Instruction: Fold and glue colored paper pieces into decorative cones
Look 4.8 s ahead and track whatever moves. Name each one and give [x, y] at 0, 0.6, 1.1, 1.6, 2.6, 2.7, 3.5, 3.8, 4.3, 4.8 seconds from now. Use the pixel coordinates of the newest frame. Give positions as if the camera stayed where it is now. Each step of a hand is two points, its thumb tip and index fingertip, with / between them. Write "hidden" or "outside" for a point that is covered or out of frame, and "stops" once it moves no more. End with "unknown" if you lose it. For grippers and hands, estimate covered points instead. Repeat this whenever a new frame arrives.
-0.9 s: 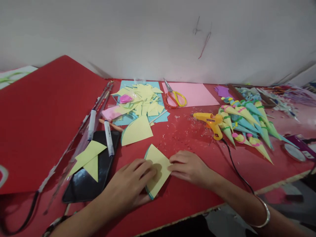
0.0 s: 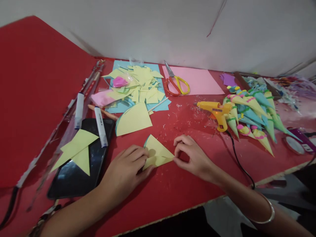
left hand: [153, 164]/[148, 166] [155, 165]/[151, 164] [154, 164]/[147, 162] [152, 163]/[143, 165] [136, 166]/[152, 154] [134, 169]/[158, 159] [118, 187]/[143, 174] [112, 186]/[140, 177] [115, 185]/[141, 176] [147, 168]/[149, 157]
right hand: [176, 157]/[178, 159] [168, 160]/[170, 161] [167, 157]/[171, 162] [167, 156]/[171, 161] [172, 156]/[174, 156] [171, 155]/[173, 156] [166, 169]/[156, 166] [167, 187]/[158, 166] [184, 169]/[177, 160] [162, 161]/[157, 154]

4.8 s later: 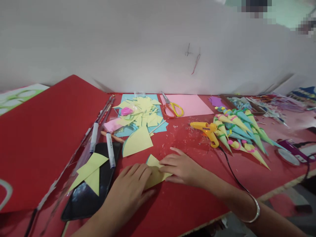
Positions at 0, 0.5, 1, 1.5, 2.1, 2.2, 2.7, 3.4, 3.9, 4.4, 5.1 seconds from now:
yellow paper sector for a cone: [156, 172] [167, 184] [168, 178] [165, 176] [166, 177] [166, 176] [170, 172] [168, 176] [167, 176] [169, 174] [166, 178]
left hand: [151, 188]/[153, 176] [151, 173]/[160, 174] [168, 197]/[164, 191] [159, 185]/[158, 190] [158, 185]/[153, 192] [157, 187]/[153, 191] [156, 185]/[171, 180] [145, 225]/[158, 198] [157, 193]/[157, 187] [156, 188]/[162, 183] [151, 192]/[163, 177]
right hand: [164, 179]/[160, 173] [174, 177]/[167, 174] [175, 187]/[172, 186] [168, 185]/[170, 185] [167, 177]/[173, 179] [167, 176]/[174, 178] [171, 176]/[178, 176] [179, 171]/[178, 163] [174, 189]/[163, 185] [175, 194]/[165, 187] [176, 181]/[168, 169]

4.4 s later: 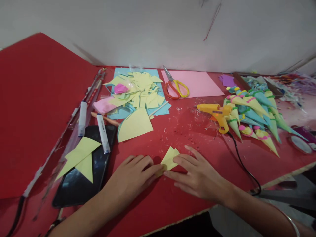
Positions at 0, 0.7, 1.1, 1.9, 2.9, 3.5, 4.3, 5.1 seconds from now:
yellow paper sector for a cone: [169, 160] [167, 164] [166, 160] [167, 151] [158, 153] stops
yellow hot glue gun: [216, 113] [216, 113] [216, 113] [216, 112] [205, 137] [192, 151] [192, 150] [191, 143]
left hand: [155, 173]/[161, 169] [150, 177]/[162, 162] [159, 189]/[167, 170] [167, 189]/[174, 159] [154, 186]/[163, 163] [155, 186]/[164, 162] [155, 185]/[164, 161] [155, 184]/[161, 160]
right hand: [176, 181]/[165, 174] [177, 168]/[169, 155] [173, 159]/[173, 164] [218, 123]/[226, 115] [201, 148]/[210, 141] [200, 157]/[199, 151] [204, 157]/[202, 153] [202, 150]/[196, 140]

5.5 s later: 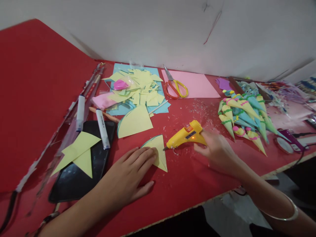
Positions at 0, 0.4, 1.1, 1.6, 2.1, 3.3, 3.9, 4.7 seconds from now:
yellow paper sector for a cone: [157, 151] [157, 151] [157, 151] [158, 151] [156, 151] [161, 146] [161, 151] [163, 138]
yellow hot glue gun: [188, 135] [185, 127] [199, 116] [218, 118] stops
left hand: [153, 181]/[158, 158] [153, 180]/[158, 157] [152, 180]/[158, 157] [149, 166]/[157, 148] [147, 151]/[151, 130] [157, 140]/[155, 127] [157, 144]/[156, 130] [153, 137]/[156, 128]
right hand: [197, 142]/[194, 136] [194, 135]/[192, 129] [197, 126]/[201, 120] [215, 128]/[215, 124] [223, 150]/[216, 143] [167, 147]/[159, 146] [166, 152]/[158, 138] [166, 134]/[166, 135]

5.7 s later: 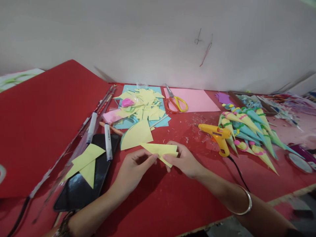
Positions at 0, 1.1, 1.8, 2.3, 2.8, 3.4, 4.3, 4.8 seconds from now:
yellow paper sector for a cone: [161, 152] [161, 154] [161, 153] [159, 153] [153, 149] [154, 163] [158, 179] [158, 178]
left hand: [157, 155]/[156, 164] [144, 146]/[148, 162] [145, 147]/[146, 154] [156, 154]/[157, 162] [149, 150]/[145, 162] [153, 155]/[149, 163] [160, 166]/[154, 177] [160, 166]/[154, 176]
right hand: [161, 156]/[165, 155] [161, 159]/[167, 157] [160, 157]/[168, 157] [160, 154]/[163, 159] [162, 150]/[165, 160] [160, 159]/[158, 154] [170, 140]/[167, 146] [162, 157]/[163, 155]

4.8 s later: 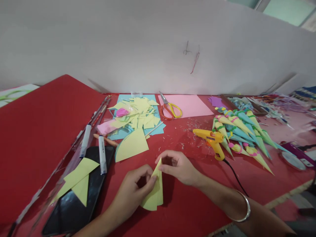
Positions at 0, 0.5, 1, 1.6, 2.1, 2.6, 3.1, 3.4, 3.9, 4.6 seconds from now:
yellow paper sector for a cone: [155, 190] [154, 191] [155, 190] [153, 186] [151, 181] [149, 179] [150, 184] [148, 184] [146, 182] [144, 169]
left hand: [157, 177]/[151, 187] [156, 177]/[150, 188] [156, 178]/[151, 189] [153, 172]/[148, 183] [153, 168]/[147, 178] [151, 165]/[144, 177] [154, 169]/[146, 181] [152, 169]/[145, 180] [149, 169]/[141, 181] [144, 159]/[144, 163]
right hand: [158, 167]/[159, 165] [160, 161]/[162, 166] [169, 148]/[170, 158] [162, 158]/[164, 159] [166, 147]/[166, 159] [161, 146]/[160, 161] [148, 165]/[153, 168] [151, 156]/[154, 163] [158, 132]/[157, 137] [165, 107]/[163, 111]

